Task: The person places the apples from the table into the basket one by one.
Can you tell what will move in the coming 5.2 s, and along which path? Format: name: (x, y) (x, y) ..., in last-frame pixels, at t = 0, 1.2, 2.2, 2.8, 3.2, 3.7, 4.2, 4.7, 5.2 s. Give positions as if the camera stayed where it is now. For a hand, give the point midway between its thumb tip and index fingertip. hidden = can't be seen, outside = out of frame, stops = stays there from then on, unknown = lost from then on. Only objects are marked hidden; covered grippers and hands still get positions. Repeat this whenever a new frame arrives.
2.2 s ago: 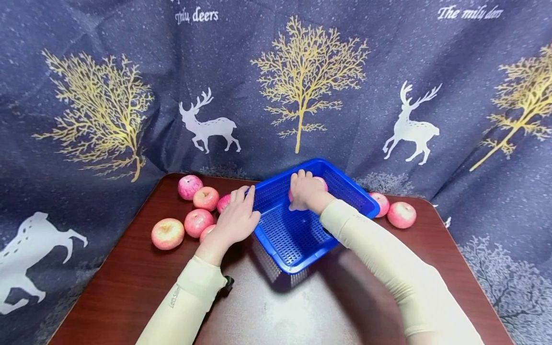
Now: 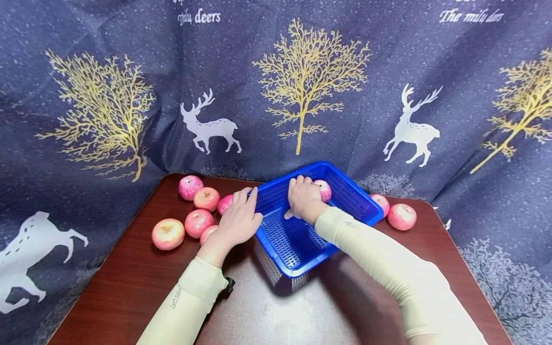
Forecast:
right hand: (290, 203) (309, 176) (342, 172) (362, 174) (380, 177) (396, 185) (400, 193) (405, 198) (400, 201)

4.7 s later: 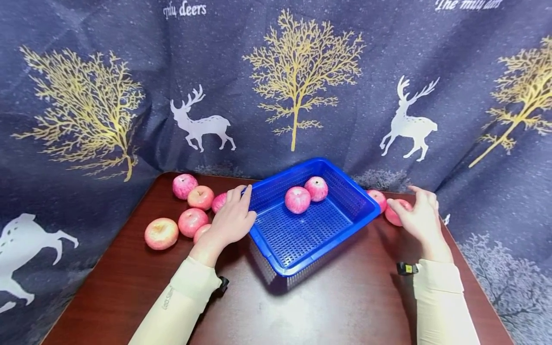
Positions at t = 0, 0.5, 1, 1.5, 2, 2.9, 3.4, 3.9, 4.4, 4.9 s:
pink-red apple: (398, 213) (398, 213) (398, 213) (398, 213) (398, 213) (397, 214) (398, 214) (401, 213) (412, 206) (414, 196)
right hand: (402, 194) (397, 197) (394, 201) (392, 204) (392, 206) (395, 209) (396, 208) (400, 207) (412, 200) (417, 188)

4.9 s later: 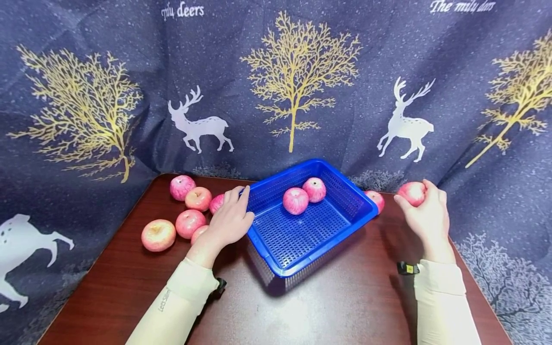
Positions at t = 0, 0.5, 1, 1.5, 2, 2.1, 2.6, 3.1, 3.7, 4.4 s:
pink-red apple: (411, 196) (407, 191) (393, 189) (380, 189) (364, 185) (361, 184) (350, 174) (334, 169) (311, 169) (288, 178)
right hand: (414, 188) (409, 182) (393, 181) (378, 181) (361, 179) (359, 178) (345, 169) (327, 166) (304, 166) (281, 178)

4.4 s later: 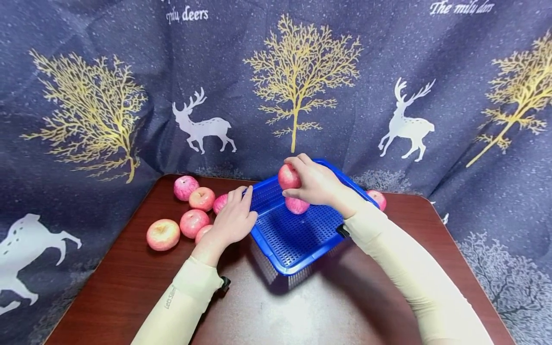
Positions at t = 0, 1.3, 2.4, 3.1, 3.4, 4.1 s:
pink-red apple: (291, 177) (273, 197) (272, 207) stops
right hand: (283, 178) (266, 198) (266, 212) stops

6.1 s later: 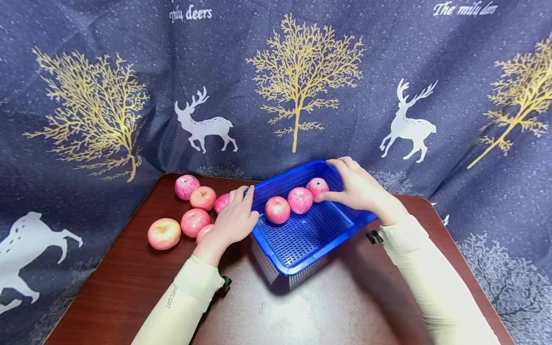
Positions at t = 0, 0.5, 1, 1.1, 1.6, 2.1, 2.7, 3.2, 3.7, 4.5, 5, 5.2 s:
right hand: (323, 179) (343, 177) (359, 177) (362, 177) (376, 177) (377, 184) (379, 188) (376, 193) (371, 194) stops

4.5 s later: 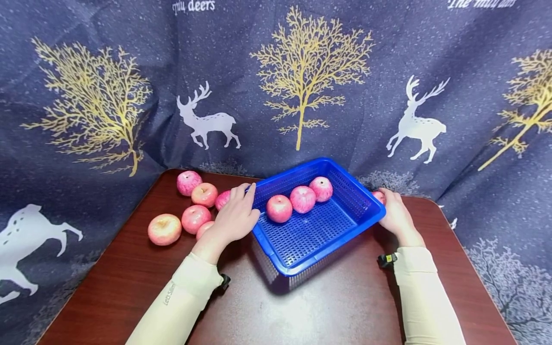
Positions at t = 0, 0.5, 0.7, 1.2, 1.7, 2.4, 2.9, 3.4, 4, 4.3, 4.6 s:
pink-red apple: (379, 200) (379, 200) (380, 200) (384, 201) (393, 199) (410, 188) (409, 179) (387, 178) (362, 184) (353, 188) (349, 191)
right hand: (377, 197) (377, 197) (377, 198) (381, 199) (390, 197) (411, 182) (410, 171) (385, 171) (358, 179) (350, 184) (345, 187)

